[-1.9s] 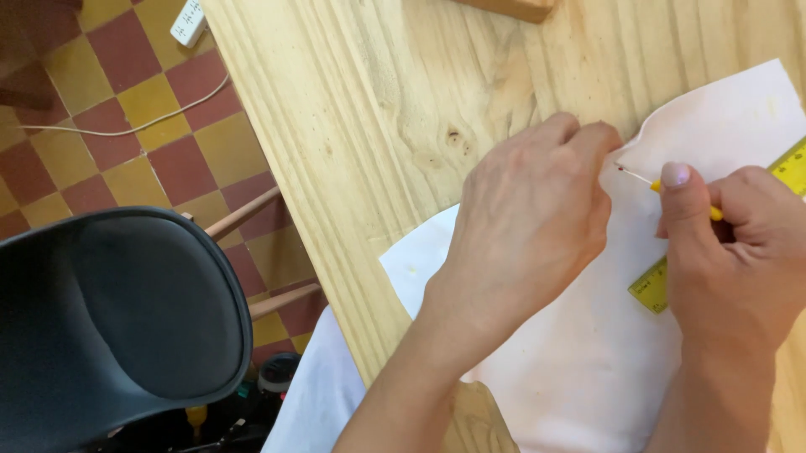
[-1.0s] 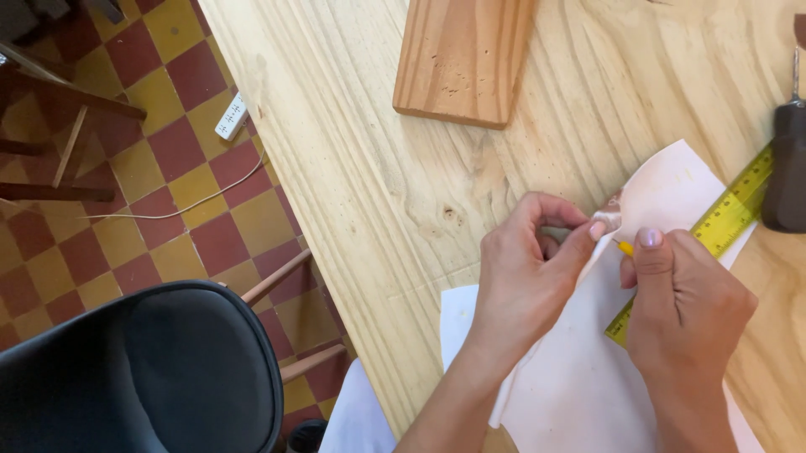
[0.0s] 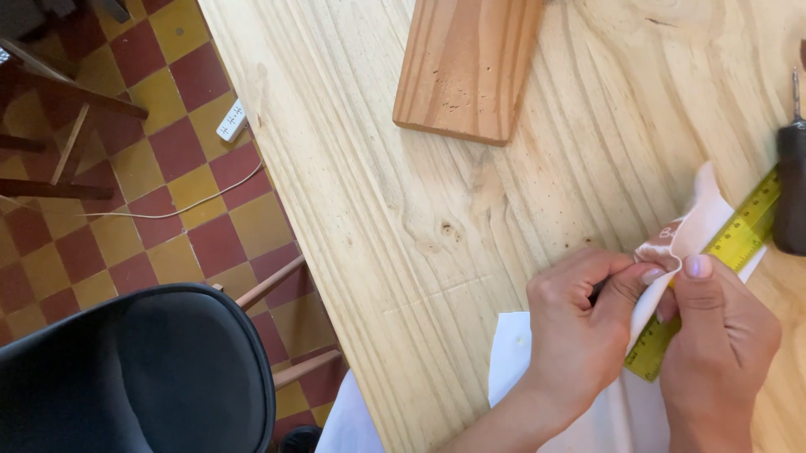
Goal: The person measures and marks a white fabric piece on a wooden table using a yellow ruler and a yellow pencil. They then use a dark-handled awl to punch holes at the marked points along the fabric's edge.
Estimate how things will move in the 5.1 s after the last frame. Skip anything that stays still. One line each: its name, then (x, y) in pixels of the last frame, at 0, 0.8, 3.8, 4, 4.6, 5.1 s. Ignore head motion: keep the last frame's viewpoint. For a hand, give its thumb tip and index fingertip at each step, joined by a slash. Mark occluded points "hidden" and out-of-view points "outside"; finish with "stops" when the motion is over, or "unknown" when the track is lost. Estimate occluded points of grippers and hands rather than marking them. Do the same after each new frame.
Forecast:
white fabric piece with printed reverse: (630, 384) (611, 351) (620, 355) (615, 352) (613, 379) (610, 384)
dark-handled awl: (792, 179) (792, 179) (718, 287) (697, 306) (707, 307) (691, 309)
left hand: (645, 262)/(644, 280) (625, 267)/(593, 266) (582, 244)/(588, 266) (551, 231)/(529, 290) (648, 250)/(638, 248) (638, 255)/(637, 262)
right hand: (702, 257)/(674, 325) (694, 250)/(650, 305) (731, 302)/(741, 270) (659, 306)/(673, 271) (679, 311)/(690, 266) (674, 312)/(668, 257)

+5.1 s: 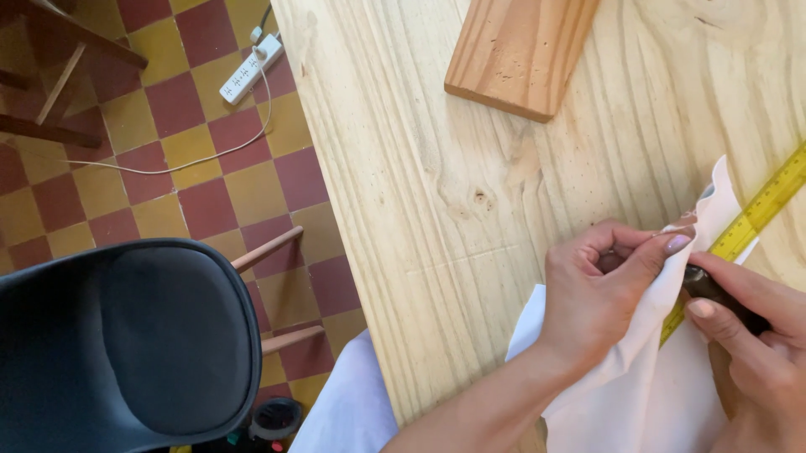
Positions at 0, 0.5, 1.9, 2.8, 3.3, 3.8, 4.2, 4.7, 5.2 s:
white fabric piece with printed reverse: (636, 359) (624, 355) (605, 372) (631, 367) (633, 361) (635, 362) (612, 373) (596, 381) (599, 386)
dark-handled awl: (718, 296) (692, 321) (645, 317) (673, 302) (669, 305) (648, 297) (633, 302) stops
left hand: (678, 242)/(674, 249) (671, 235)/(677, 252) (601, 236)/(620, 242) (644, 249)/(634, 226) (638, 234)/(640, 226) (615, 231)/(614, 266) (628, 217)/(647, 232) (627, 230)/(648, 249) (625, 234)/(646, 249)
right hand: (692, 302)/(690, 252) (707, 316)/(687, 247) (662, 311)/(637, 256) (657, 301)/(669, 250) (662, 298)/(663, 250) (635, 297)/(638, 257) (625, 288)/(628, 255) (628, 287)/(628, 255) (624, 293)/(629, 252)

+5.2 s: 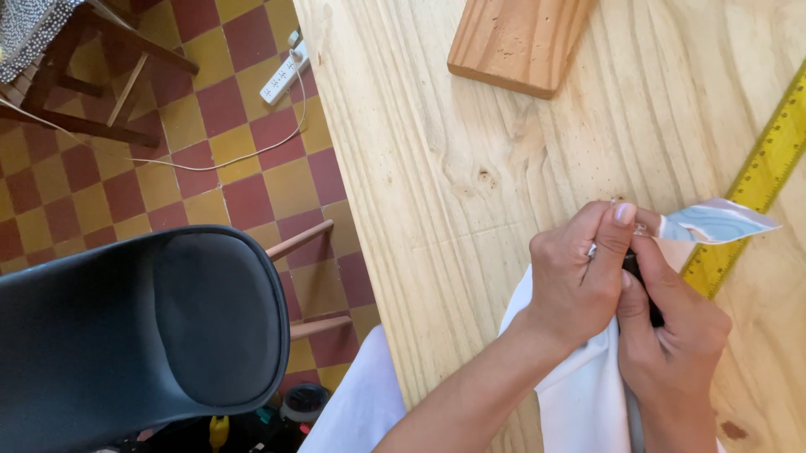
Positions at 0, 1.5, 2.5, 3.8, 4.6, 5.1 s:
white fabric piece with printed reverse: (592, 365) (591, 357) (600, 323) (602, 298) (607, 308) (597, 331)
dark-handled awl: (642, 287) (634, 302) (671, 301) (657, 320) (654, 309) (640, 290)
left hand: (622, 209)/(649, 227) (618, 208)/(641, 233) (630, 211)/(629, 205) (608, 200)/(606, 201) (603, 197)/(578, 228) (618, 200)/(607, 224)
right hand: (629, 275)/(637, 234) (636, 276)/(639, 240) (672, 283)/(658, 232) (661, 294)/(634, 230) (655, 290)/(637, 223) (620, 290)/(650, 218)

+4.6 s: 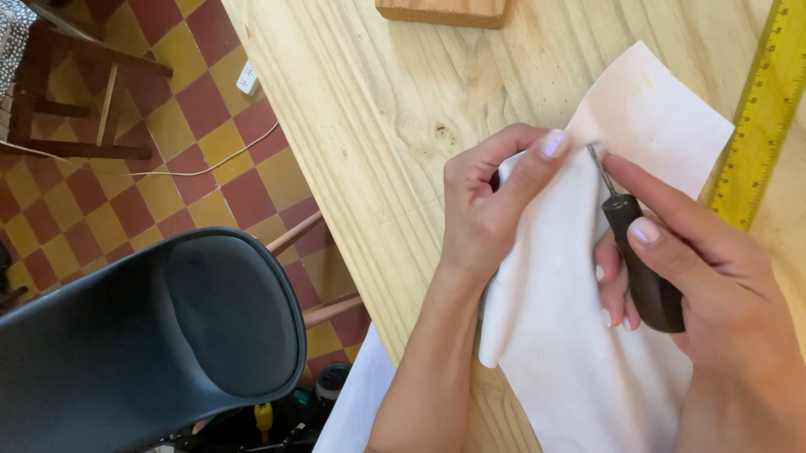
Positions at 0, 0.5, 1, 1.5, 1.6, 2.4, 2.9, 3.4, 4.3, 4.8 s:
white fabric piece with printed reverse: (573, 264) (570, 291) (582, 319) (576, 326) (578, 327) (576, 330) (588, 319) (596, 283) (581, 312) (593, 309)
dark-handled awl: (640, 255) (623, 236) (624, 248) (613, 242) (614, 246) (625, 250) (649, 237) (669, 216) (642, 228) (661, 235)
left hand: (553, 136)/(534, 178) (576, 137)/(571, 167) (615, 162)/(598, 195) (569, 165)/(586, 186) (573, 174)/(587, 186) (592, 175)/(598, 196) (634, 183)/(623, 165) (583, 153)/(594, 139) (574, 180)/(616, 145) (599, 158)/(624, 170)
right hand: (638, 234)/(614, 159) (600, 238)/(627, 152) (620, 230)/(653, 136) (607, 223)/(611, 154) (614, 226)/(635, 138) (627, 217)/(638, 153) (622, 235)/(663, 128) (641, 207)/(656, 165) (616, 224)/(644, 186) (614, 220)/(719, 182)

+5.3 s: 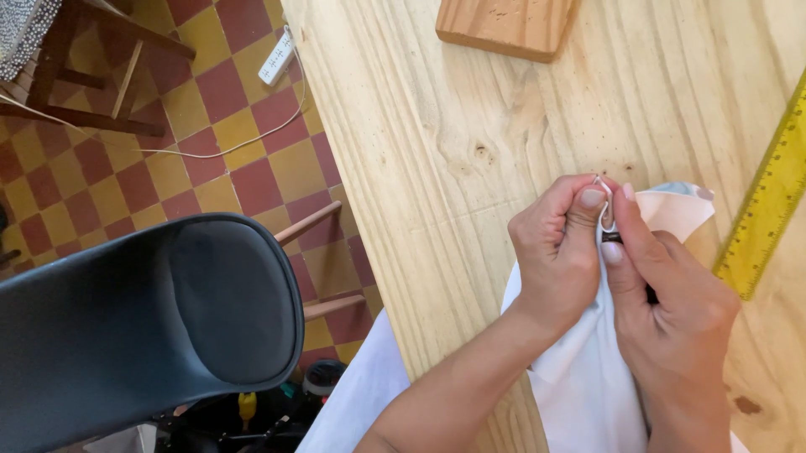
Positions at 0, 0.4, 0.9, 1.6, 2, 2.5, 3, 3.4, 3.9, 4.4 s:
white fabric piece with printed reverse: (588, 352) (586, 354) (589, 355) (591, 285) (568, 281) (554, 288) (546, 299) (552, 335) outside hidden
dark-handled awl: (626, 262) (627, 258) (642, 262) (724, 245) (630, 314) (615, 330) (612, 318) (621, 280) outside outside
left hand: (596, 186)/(616, 198) (590, 186)/(607, 203) (607, 185)/(621, 206) (534, 165)/(540, 189) (551, 208)/(551, 216) (552, 222)/(542, 238) (544, 220)/(545, 197) (541, 225)/(554, 209) outside outside
right hand: (618, 245)/(624, 200) (617, 245)/(619, 201) (630, 243)/(639, 197) (698, 270)/(698, 252) (632, 297)/(611, 223) (617, 305)/(580, 234) (617, 279)/(586, 238) (594, 264)/(615, 243) outside outside

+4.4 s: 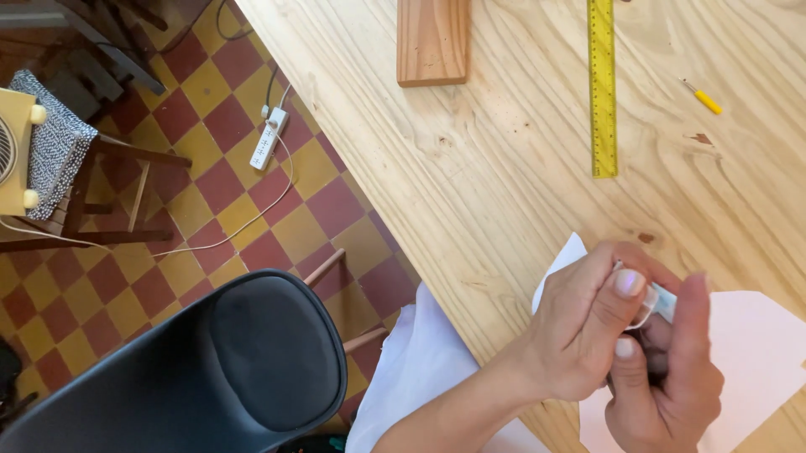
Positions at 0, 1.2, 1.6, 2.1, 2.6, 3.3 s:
white fabric piece with printed reverse: (724, 346) (609, 351) (601, 326) (577, 312) (570, 293) (538, 233)
dark-handled awl: (642, 352) (636, 290) (671, 303) hidden hidden (699, 219)
left hand: (634, 273)/(667, 287) (621, 288)/(587, 200) (508, 194)/(520, 198) (484, 193)/(460, 240) (503, 209)/(521, 230) (440, 209)/(429, 208)
right hand: (632, 341)/(692, 287) (618, 300)/(694, 210) (650, 310)/(647, 251) unknown

